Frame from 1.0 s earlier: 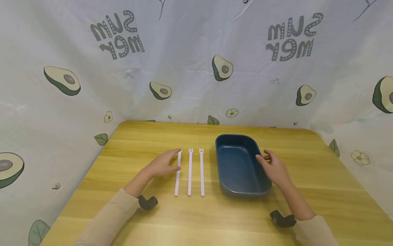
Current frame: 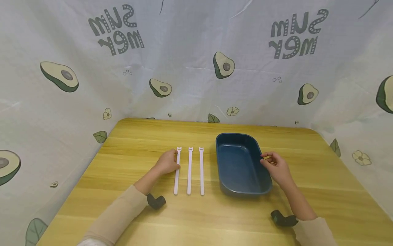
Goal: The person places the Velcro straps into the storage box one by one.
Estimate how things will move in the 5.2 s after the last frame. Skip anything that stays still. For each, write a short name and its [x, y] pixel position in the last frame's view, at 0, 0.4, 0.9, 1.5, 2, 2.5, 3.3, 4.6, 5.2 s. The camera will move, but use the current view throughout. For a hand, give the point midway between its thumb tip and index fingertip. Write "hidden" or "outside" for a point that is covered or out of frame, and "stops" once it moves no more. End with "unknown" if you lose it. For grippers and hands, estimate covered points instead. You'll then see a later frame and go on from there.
white Velcro strap: [177, 171] [177, 170] [177, 170] [179, 167] [188, 163] [199, 159] [221, 156] [248, 160] [254, 164]
left hand: [186, 161] [185, 165] [185, 166] [186, 160] [195, 156] [206, 152] [228, 150] [256, 155] [261, 160]

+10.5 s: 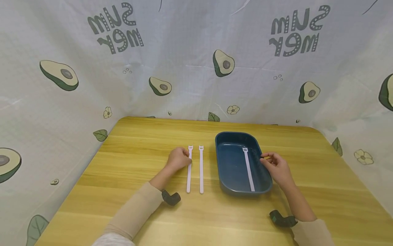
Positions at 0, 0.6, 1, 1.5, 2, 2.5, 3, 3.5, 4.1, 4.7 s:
white Velcro strap: [189, 169] [190, 168] [188, 167] [186, 165] [191, 162] [200, 160] [209, 158] [220, 157] [233, 156] [242, 157]
left hand: [196, 160] [196, 162] [196, 160] [195, 157] [199, 154] [207, 151] [215, 148] [225, 148] [236, 147] [244, 147]

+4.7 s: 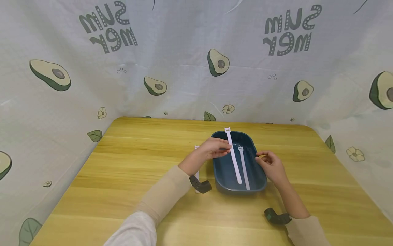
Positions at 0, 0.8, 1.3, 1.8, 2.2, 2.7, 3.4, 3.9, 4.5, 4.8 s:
white Velcro strap: [233, 156] [240, 157] [242, 160] [240, 163] [238, 165] [236, 167] stops
left hand: [239, 146] [246, 148] [249, 152] [248, 157] [245, 161] [241, 163] [241, 161] [241, 160] [247, 154] [245, 154]

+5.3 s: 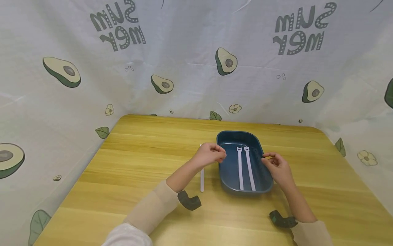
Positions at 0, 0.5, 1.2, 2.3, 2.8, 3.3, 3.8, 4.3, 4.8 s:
white Velcro strap: [202, 172] [202, 172] [202, 167] [200, 166] [200, 163] [204, 160] [211, 157] [221, 156] [230, 154]
left hand: [233, 155] [220, 158] [208, 160] [208, 161] [209, 157] [213, 153] [220, 150] [230, 147] [239, 146]

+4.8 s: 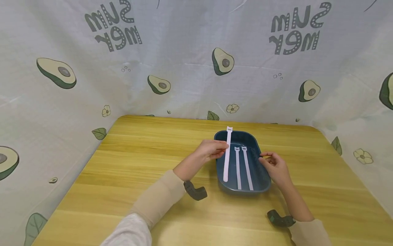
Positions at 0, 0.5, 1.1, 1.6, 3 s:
white Velcro strap: [227, 154] [238, 154] [242, 161] [240, 164] [235, 170]
left hand: [236, 146] [246, 146] [251, 155] [247, 159] [241, 159]

